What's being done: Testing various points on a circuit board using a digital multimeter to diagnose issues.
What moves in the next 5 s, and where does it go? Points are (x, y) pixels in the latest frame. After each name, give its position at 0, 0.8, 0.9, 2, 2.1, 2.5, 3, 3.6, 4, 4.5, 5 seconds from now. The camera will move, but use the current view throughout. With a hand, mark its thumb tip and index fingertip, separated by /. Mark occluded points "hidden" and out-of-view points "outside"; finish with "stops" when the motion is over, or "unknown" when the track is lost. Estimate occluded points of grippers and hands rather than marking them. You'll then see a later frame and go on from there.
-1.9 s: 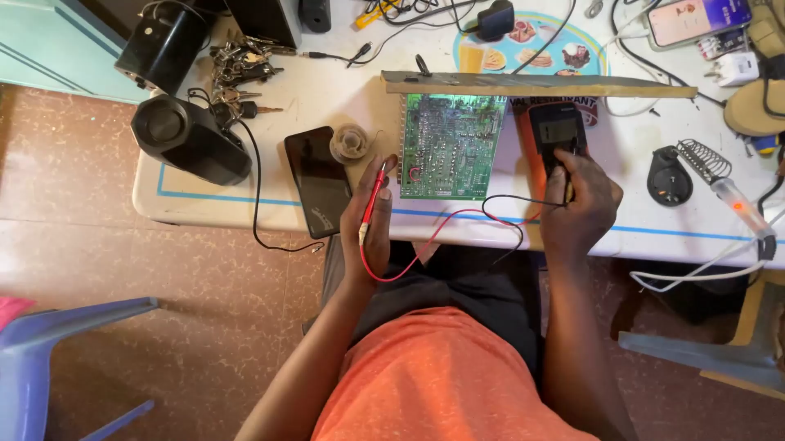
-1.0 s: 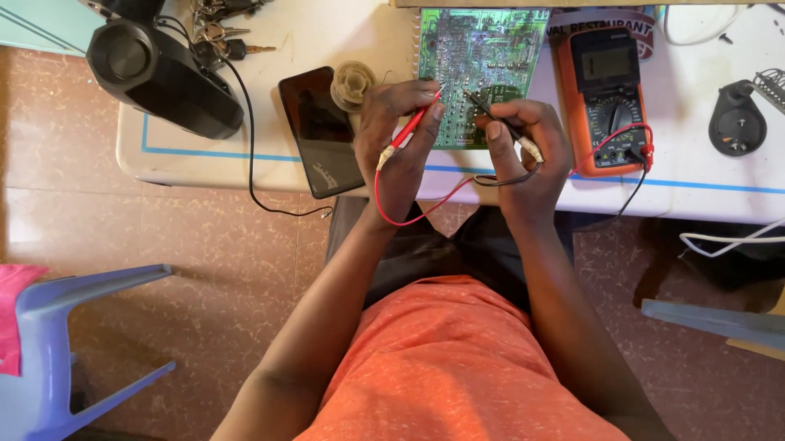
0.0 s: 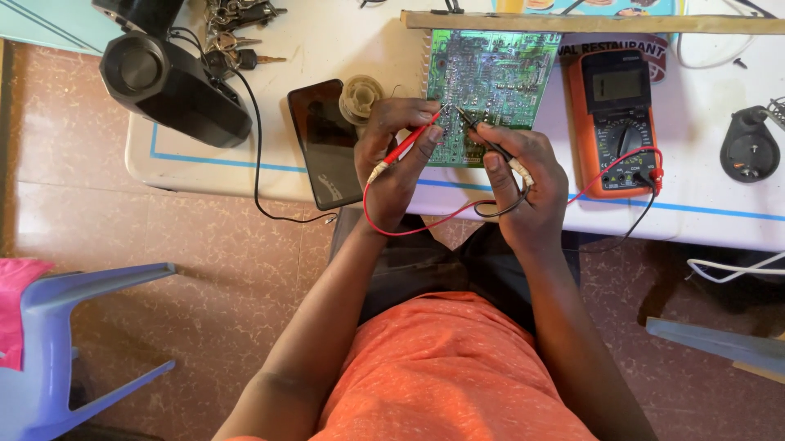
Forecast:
red multimeter probe: (406, 145) (410, 151) (409, 149) (411, 150) (410, 150) (410, 150) (410, 150) (411, 151) (410, 149) (389, 140) (384, 132)
black multimeter probe: (494, 146) (500, 144) (500, 145) (503, 138) (502, 137) (503, 137) (498, 148) (500, 159) (506, 159) (516, 148) (515, 147)
left hand: (440, 126)/(429, 120) (444, 126)/(439, 125) (446, 125)/(441, 125) (444, 126)/(438, 125) (444, 126)/(439, 126) (444, 126)/(439, 126) (444, 126)/(439, 125) (444, 126)/(439, 125) (443, 126)/(440, 123) (413, 126)/(406, 108) (404, 120)/(406, 102)
right hand: (496, 152)/(486, 127) (498, 150)/(491, 125) (500, 150)/(493, 125) (516, 147)/(506, 119) (516, 147)/(507, 120) (517, 147)/(507, 120) (512, 148)/(496, 133) (510, 153)/(492, 144) (496, 154)/(494, 144) (508, 147)/(510, 133) (508, 145)/(506, 132)

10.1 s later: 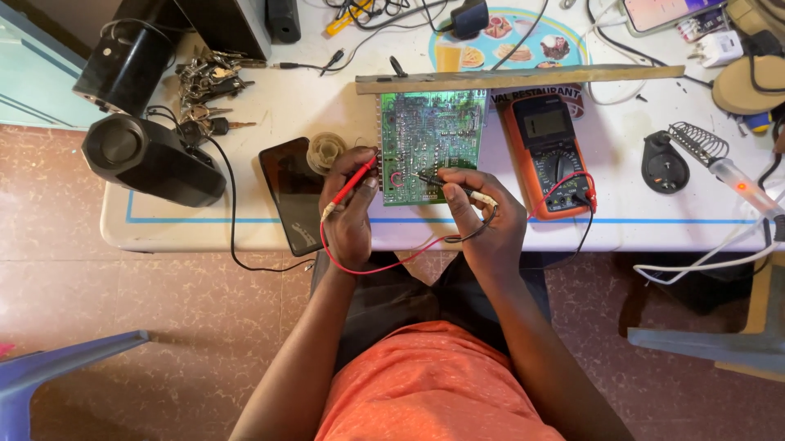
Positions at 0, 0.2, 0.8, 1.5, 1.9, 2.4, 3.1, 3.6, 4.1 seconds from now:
red multimeter probe: (351, 184) (351, 183) (351, 185) (352, 184) (357, 187) (454, 212) (457, 203) stops
black multimeter probe: (457, 189) (461, 189) (511, 167) (559, 168) (541, 161) (526, 183) (513, 189) stops
left hand: (371, 182)/(365, 157) (371, 180)/(365, 157) (372, 180)/(366, 153) (374, 181)/(366, 156) (376, 182)/(370, 157) (478, 192)/(485, 180) (479, 173)/(480, 167) stops
right hand: (448, 185)/(449, 176) (456, 184)/(453, 178) (538, 169)/(512, 161) (556, 154)/(529, 151) (557, 159)/(536, 144) (509, 168)/(509, 162) (502, 173)/(504, 172) stops

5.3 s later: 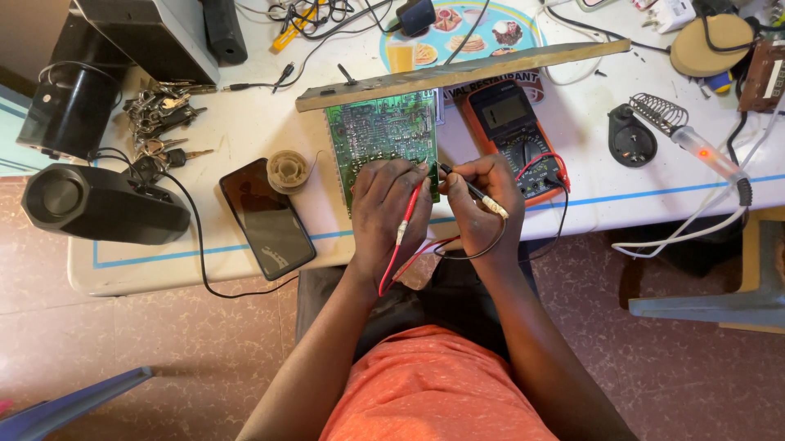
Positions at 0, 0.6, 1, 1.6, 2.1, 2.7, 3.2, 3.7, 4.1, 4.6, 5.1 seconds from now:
black multimeter probe: (472, 191) (474, 183) (475, 180) (476, 180) (481, 180) (473, 129) (469, 136) (472, 150) (471, 155) (470, 157) (480, 140)
right hand: (454, 176)/(456, 172) (460, 168)/(460, 164) (459, 165)/(460, 164) (459, 167)/(458, 165) (464, 164)/(460, 162) (464, 111)/(457, 106) (458, 118)/(454, 109) (452, 132)/(455, 127) (455, 136)/(453, 132) (455, 142)/(453, 135) (463, 119)/(458, 122)

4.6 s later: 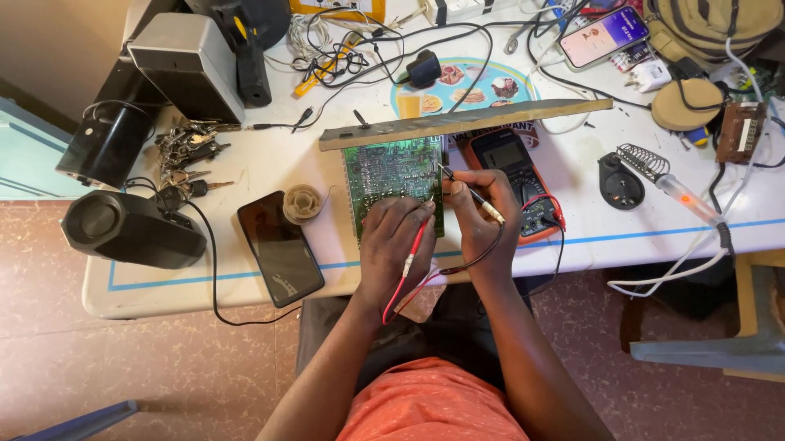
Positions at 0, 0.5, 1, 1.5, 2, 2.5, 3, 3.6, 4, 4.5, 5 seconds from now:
red multimeter probe: (417, 240) (415, 241) (419, 241) (418, 245) (416, 245) (412, 240) (328, 228) (346, 243) (356, 253) stops
black multimeter probe: (473, 195) (482, 181) (491, 150) (490, 150) (487, 161) (491, 170) (490, 199) (474, 179) (493, 207) (461, 232) (461, 232)
left hand: (432, 216)/(433, 207) (430, 214)/(432, 209) (429, 217)/(432, 210) (434, 218)/(435, 212) (433, 219)/(434, 214) (433, 213)/(434, 207) (344, 209)/(339, 186) (374, 235)/(341, 197) (378, 243)/(344, 205) (365, 248)/(341, 209) (372, 246)/(343, 207)
right hand: (460, 181)/(458, 175) (467, 161)/(462, 164) (473, 130)/(467, 155) (474, 131)/(465, 153) (477, 145)/(462, 155) (479, 154)/(465, 160) (479, 185)/(467, 188) (451, 175)/(461, 169) (476, 186)/(464, 181) (444, 226)/(435, 211) (443, 228)/(434, 213)

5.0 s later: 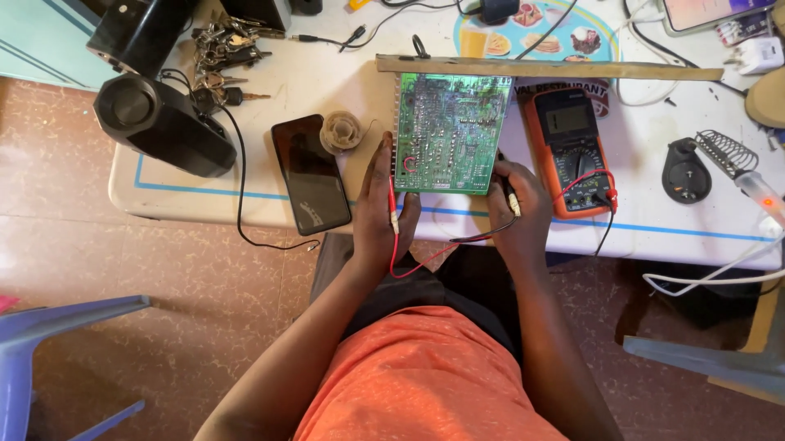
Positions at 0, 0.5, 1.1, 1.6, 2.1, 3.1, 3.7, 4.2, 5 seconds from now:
red multimeter probe: (392, 198) (387, 197) (384, 197) (383, 196) (354, 208) stops
black multimeter probe: (509, 192) (507, 192) (506, 195) (507, 193) (505, 193) (507, 193) (506, 193) (533, 189) (432, 214)
left hand: (412, 190)/(391, 142) (415, 196)/(388, 145) (402, 188)/(388, 145) (399, 183)/(387, 145) (371, 194)/(375, 176) (385, 192)/(382, 183) (382, 197)/(381, 189) stops
right hand: (490, 185)/(485, 168) (490, 186)/(486, 169) (488, 187)/(483, 170) (488, 186)/(485, 169) (486, 183)/(485, 168) (488, 183)/(485, 170) (486, 183)/(484, 168) (512, 170)/(506, 163) (417, 202)/(422, 196)

